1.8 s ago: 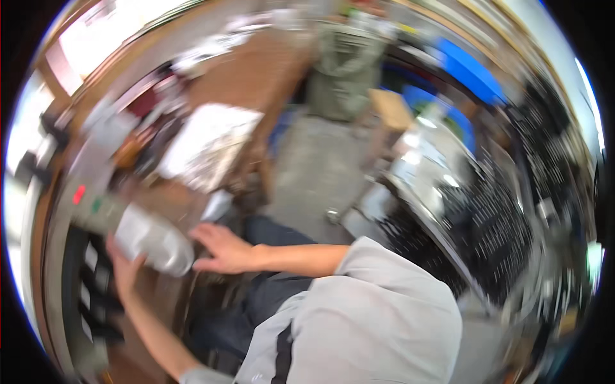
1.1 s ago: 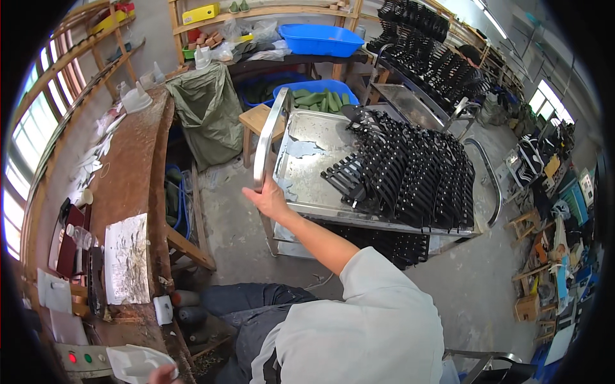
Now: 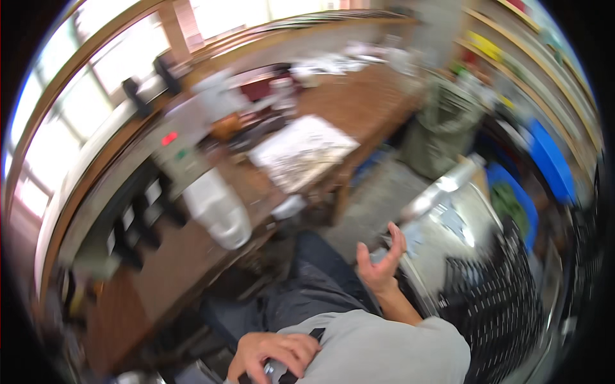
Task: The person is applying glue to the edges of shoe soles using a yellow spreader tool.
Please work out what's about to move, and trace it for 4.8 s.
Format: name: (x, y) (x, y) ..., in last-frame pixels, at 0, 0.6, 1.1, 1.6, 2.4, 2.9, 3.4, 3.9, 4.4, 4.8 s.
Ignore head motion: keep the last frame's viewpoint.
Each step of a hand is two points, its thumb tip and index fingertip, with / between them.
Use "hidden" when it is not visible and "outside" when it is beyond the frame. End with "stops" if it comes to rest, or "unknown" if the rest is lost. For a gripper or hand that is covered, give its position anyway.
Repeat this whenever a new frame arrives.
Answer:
black mesh pouch with strap: hidden hidden hidden hidden hidden hidden (300, 286) (351, 205) (367, 207) (378, 211)
left hand: outside/(303, 375) (254, 381)/(241, 375) outside outside outside outside (262, 295)/(260, 293) (331, 298)/(337, 261) (345, 290)/(348, 276) (361, 303)/(365, 293)
right hand: (362, 245)/(394, 227) (340, 247)/(344, 243) (344, 246)/(347, 243) (341, 247)/(345, 245) (317, 253)/(320, 253) (324, 256)/(324, 259) (324, 254)/(309, 258) (392, 167)/(364, 163) (403, 178)/(380, 177) (424, 183)/(400, 176)

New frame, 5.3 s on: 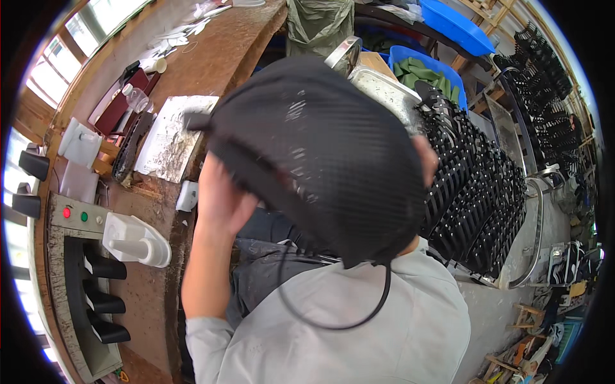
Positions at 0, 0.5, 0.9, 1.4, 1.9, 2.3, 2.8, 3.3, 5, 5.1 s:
black mesh pouch with strap: (322, 158) (383, 138) (374, 159) (385, 140) (381, 145) (376, 158) hidden hidden hidden hidden
left hand: (218, 135)/(252, 130) (391, 114)/(406, 119) (355, 153)/(359, 139) (349, 148)/(349, 141) (351, 153)/(333, 129) (323, 183)/(309, 156) (431, 370)/(440, 336) (213, 346)/(217, 337) outside outside
right hand: (409, 129)/(359, 120) (421, 123)/(401, 113) (397, 146)/(398, 141) (358, 161)/(366, 140) (358, 171)/(358, 163) (221, 224)/(217, 213) (151, 263)/(140, 258) (182, 319)/(170, 322) (244, 326)/(238, 321) (245, 326)/(239, 321)

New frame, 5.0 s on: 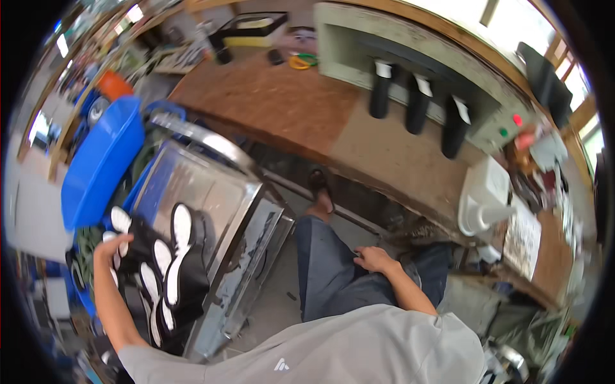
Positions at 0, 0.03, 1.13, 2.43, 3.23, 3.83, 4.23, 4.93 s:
black wedge sole with white underside: (135, 235) (134, 235) (328, 109) (406, 193) (408, 239) (415, 258) (424, 256) (424, 262)
black wedge sole with white underside: (122, 257) (123, 257) (303, 111) stops
white conical glue pot cap: (485, 215) (485, 215) (485, 215) (523, 211) (508, 210) stops
yellow glue spreader brush: hidden hidden hidden (476, 217) (502, 232) (488, 248) (486, 231) (482, 235)
left hand: (129, 239)/(126, 249) (129, 239)/(126, 246) (341, 109)/(324, 103) (429, 234)/(408, 201) (437, 249)/(436, 221) (427, 250)/(423, 220) (431, 251)/(431, 229) (427, 259)/(424, 241)
right hand: (356, 259)/(358, 250) (356, 261)/(358, 252) (446, 271)/(445, 260) (519, 210)/(520, 212) (500, 231)/(507, 226) (495, 236)/(491, 234) (487, 230)/(487, 227) (482, 231)/(483, 227)

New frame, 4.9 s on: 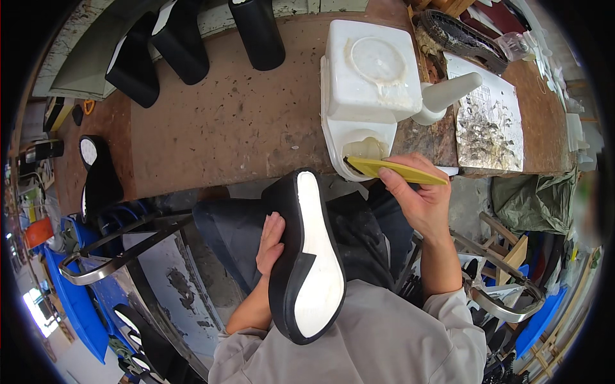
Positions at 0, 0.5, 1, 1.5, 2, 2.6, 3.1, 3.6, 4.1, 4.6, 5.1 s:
black wedge sole with white underside: (304, 254) (300, 261) (302, 299) (297, 321) (292, 326) (295, 338) (294, 334) (298, 338) (293, 332) (290, 338) (273, 298)
yellow glue spreader brush: (396, 171) (414, 176) (407, 268) (406, 332) (393, 356) (410, 355) (401, 370) (407, 358) (395, 368) (410, 338) (400, 327)
left hand: (311, 244)/(278, 241) (309, 249)/(273, 251) (303, 294)/(277, 310) (298, 318)/(274, 343) (298, 318)/(268, 348) (295, 331)/(273, 363) (306, 325)/(273, 363) (311, 327)/(277, 365) (297, 322)/(270, 352) (305, 320)/(267, 361) (285, 273)/(240, 317)
right hand: (385, 173)/(386, 163) (409, 169)/(407, 165) (398, 290)/(404, 268) (382, 350)/(395, 347) (372, 371)/(380, 370) (390, 382)/(394, 375) outside (389, 376)/(398, 375) (376, 382)/(384, 381) (391, 376)/(389, 372) (396, 337)/(395, 330)

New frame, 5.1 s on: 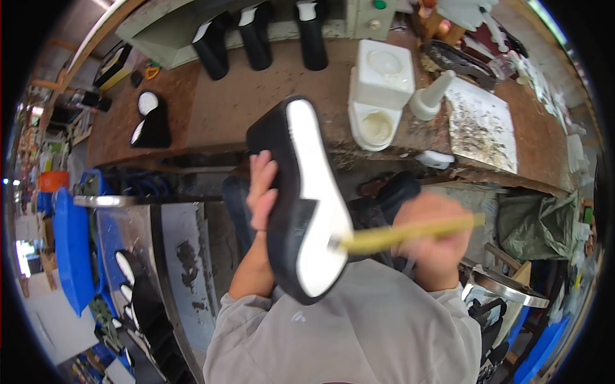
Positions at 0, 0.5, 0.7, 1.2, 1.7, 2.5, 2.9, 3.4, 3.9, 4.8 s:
black wedge sole with white underside: (301, 197) (289, 175) (290, 168) (293, 171) (301, 192) (307, 218) (320, 234) (334, 260) (335, 244) (297, 226)
yellow glue spreader brush: (406, 233) (396, 139) (400, 137) (408, 134) (388, 181) (368, 298) (366, 313) (385, 312) (384, 306) (409, 312)
left hand: (312, 189)/(273, 196) (299, 172)/(260, 164) (300, 166)/(262, 156) (299, 163)/(268, 154) (303, 186)/(269, 187) (311, 200)/(278, 192) (327, 217)/(313, 193) (347, 259)/(353, 214) (346, 263)/(357, 216) (280, 230)/(284, 167)
right hand: (403, 228)/(402, 212) (389, 140)/(389, 134) (392, 136)/(392, 134) (401, 131)/(399, 133) (382, 189)/(381, 175) (353, 301)/(357, 285) (355, 315)/(355, 301) (377, 320)/(377, 306) (396, 311)/(390, 302) (410, 308)/(408, 298)

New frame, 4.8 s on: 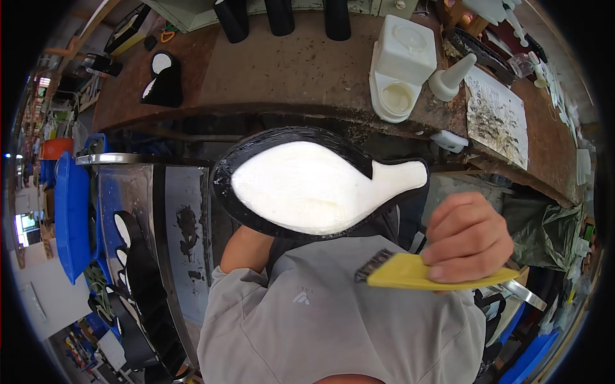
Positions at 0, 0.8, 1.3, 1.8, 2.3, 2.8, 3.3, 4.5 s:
black wedge sole with white underside: (312, 182) (318, 156) (321, 156) (299, 141) (285, 133) (302, 140) (333, 158) hidden
yellow glue spreader brush: (434, 275) (421, 152) (416, 214) (435, 209) (415, 257) (489, 228) (444, 51) (394, 152)
left hand: (295, 183)/(303, 122) (290, 195)/(322, 148) (289, 197)/(320, 150) (267, 184)/(284, 121) (228, 152)/(258, 106) (245, 147)/(299, 104) (294, 218)/(319, 146) outside
right hand: (435, 272)/(436, 257) (418, 158)/(419, 136) (401, 222)/(414, 198) (428, 238)/(431, 214) (418, 269)/(414, 267) (491, 248)/(498, 231) (436, 69)/(423, 59) (376, 141)/(366, 136)

